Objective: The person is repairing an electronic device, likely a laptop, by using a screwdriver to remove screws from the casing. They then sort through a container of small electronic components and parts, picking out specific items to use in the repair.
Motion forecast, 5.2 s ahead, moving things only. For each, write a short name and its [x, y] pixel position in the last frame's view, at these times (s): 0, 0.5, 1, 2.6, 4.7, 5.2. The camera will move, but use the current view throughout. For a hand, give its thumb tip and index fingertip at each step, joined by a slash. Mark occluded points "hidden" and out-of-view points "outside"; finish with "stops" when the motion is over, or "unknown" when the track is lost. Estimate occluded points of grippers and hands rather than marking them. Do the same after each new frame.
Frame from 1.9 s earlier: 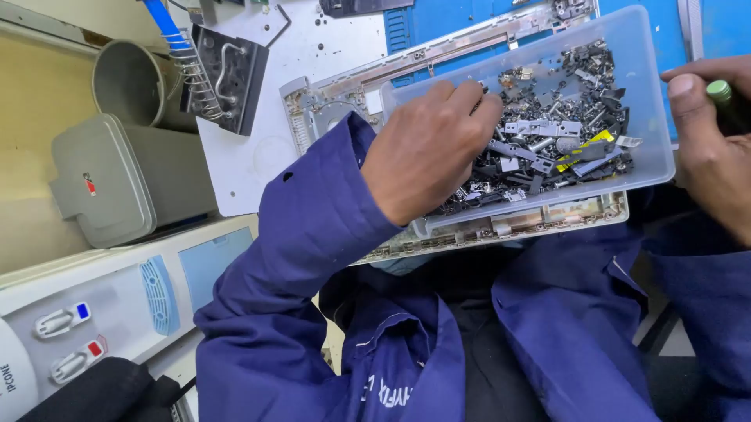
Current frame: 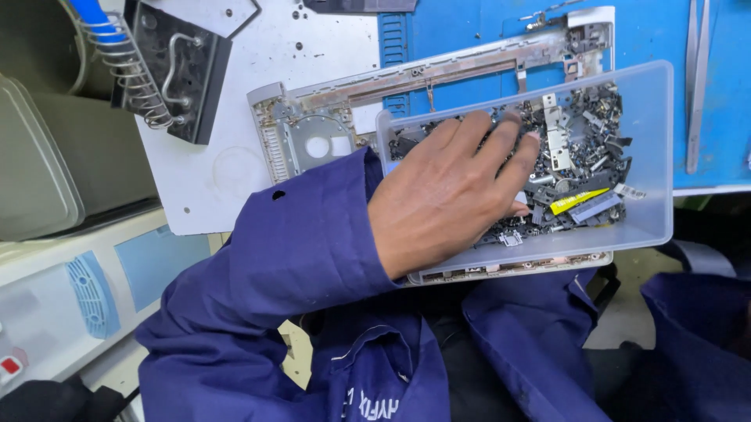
green precision screwdriver: hidden [617, 135] [600, 138] [735, 267] hidden outside
silver laptop casing: [434, 158] [434, 158] [434, 158] [434, 158] [451, 176] [447, 177]
left hand: [524, 209]/[528, 137] [487, 147]/[487, 143] [460, 144]/[479, 163] [533, 193]/[551, 176] [560, 37]/[588, 30] [561, 39]/[596, 38]

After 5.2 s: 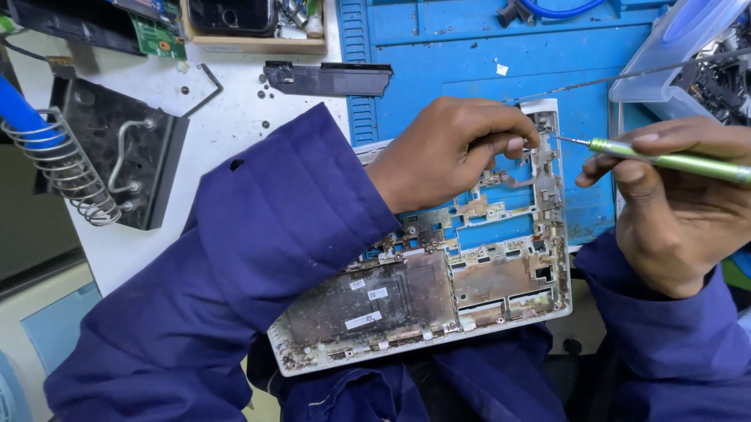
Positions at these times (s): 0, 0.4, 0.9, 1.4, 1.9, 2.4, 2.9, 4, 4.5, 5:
green precision screwdriver: [663, 158] [642, 160] [622, 172] [623, 172] [617, 174] [643, 147] [618, 142] [603, 127] [644, 110] [617, 109]
left hand: [511, 137]/[540, 139] [510, 141]/[537, 142] [512, 142]/[538, 143] [513, 142]/[538, 143] [516, 142]/[539, 142] [516, 149]/[515, 139] [504, 152]/[488, 161] [494, 145]/[479, 176] [611, 162]/[611, 139] [597, 113]/[604, 103]
right hand: [635, 164]/[648, 147] [606, 164]/[618, 140] [585, 174]/[602, 149] [585, 175]/[607, 153] [581, 174]/[606, 155] [606, 145]/[623, 130] [583, 135]/[603, 127] [566, 119]/[582, 122] [590, 120]/[601, 111] [598, 123]/[630, 104]

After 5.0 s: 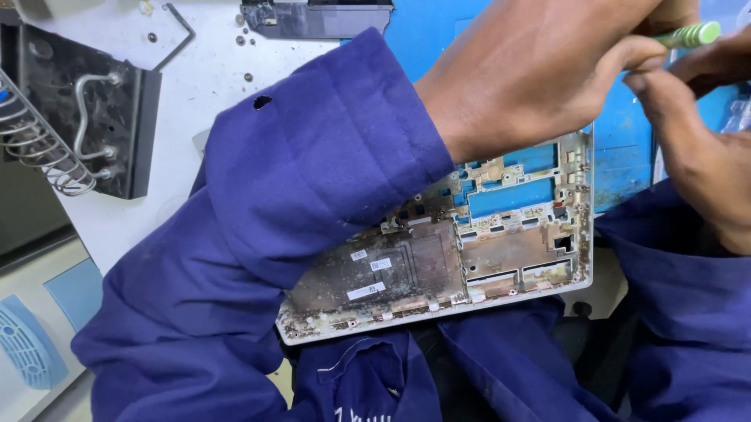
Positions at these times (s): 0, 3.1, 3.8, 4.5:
clear plastic container of screws and parts: [739, 111] outside [507, 298] [515, 228]
green precision screwdriver: [683, 38] [735, 275] hidden hidden
left hand: [653, 45]/[668, 28] outside [604, 212]/[648, 277] [451, 144]/[458, 142]
right hand: [647, 62]/[694, 35] [726, 285]/[738, 278] [519, 314]/[526, 312] [504, 264]/[471, 224]

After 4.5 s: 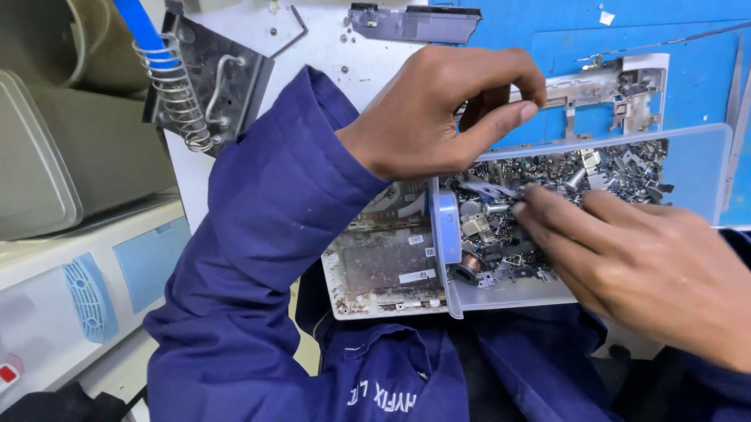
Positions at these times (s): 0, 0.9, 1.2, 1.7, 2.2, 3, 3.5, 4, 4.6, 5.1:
left hand: [534, 110]/[539, 110] [514, 110]/[508, 111] [511, 110]/[509, 111] [510, 112]/[506, 110] [508, 113]/[505, 110] [507, 113]/[501, 106] [510, 109]/[498, 109] [508, 110]/[506, 108] [508, 112]/[498, 112] [509, 112]/[497, 114]
right hand: [558, 251]/[529, 209] [552, 230]/[527, 210] [547, 227]/[526, 211] [546, 227]/[521, 209] [581, 219]/[550, 200] [533, 189]/[514, 177] [544, 214]/[492, 187] [558, 225]/[485, 187] [549, 228]/[486, 192] [555, 220]/[493, 179]

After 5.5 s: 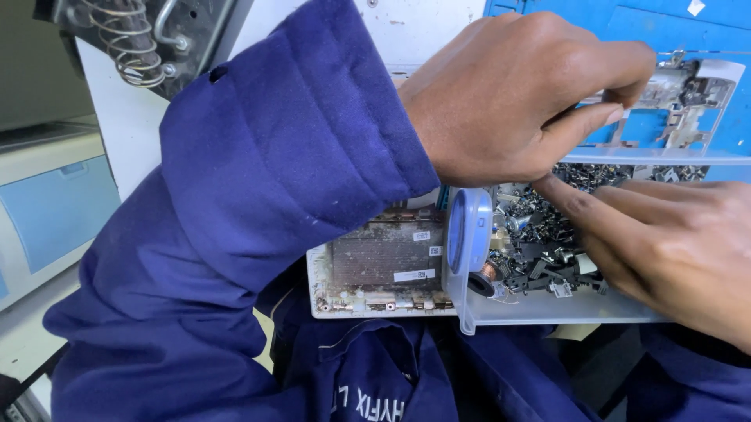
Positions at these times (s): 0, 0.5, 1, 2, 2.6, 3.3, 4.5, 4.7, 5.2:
green precision screwdriver: hidden hidden hidden [599, 272] [573, 283] hidden hidden hidden hidden
left hand: [612, 112]/[601, 108] [609, 111]/[614, 103] [612, 108]/[615, 105] [612, 103]/[612, 102] [630, 112]/[631, 111] [642, 120]/[649, 111] [641, 118]/[641, 112] stops
right hand: [591, 220]/[537, 177] [590, 215]/[545, 169] [579, 226]/[527, 168] [572, 280]/[512, 237] [583, 285]/[527, 250] [591, 246]/[552, 222] [583, 251]/[554, 217] [582, 253]/[548, 221] [576, 242]/[552, 206]

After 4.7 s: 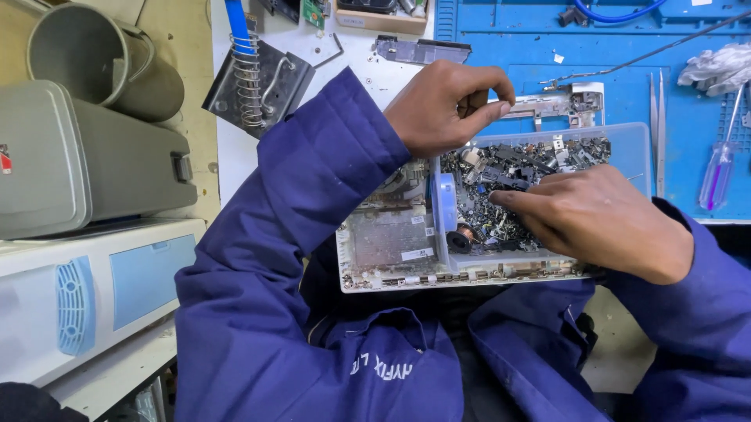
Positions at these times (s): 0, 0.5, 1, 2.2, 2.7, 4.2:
left hand: [507, 108]/[511, 107] [505, 107]/[508, 107] [506, 107]/[508, 106] [505, 108]/[504, 106] [500, 112]/[499, 108] [502, 111]/[494, 111]
right hand: [523, 211]/[495, 194] [521, 208]/[497, 186] [522, 210]/[494, 195] [535, 218]/[487, 197] [535, 225]/[499, 197] [526, 211]/[489, 183]

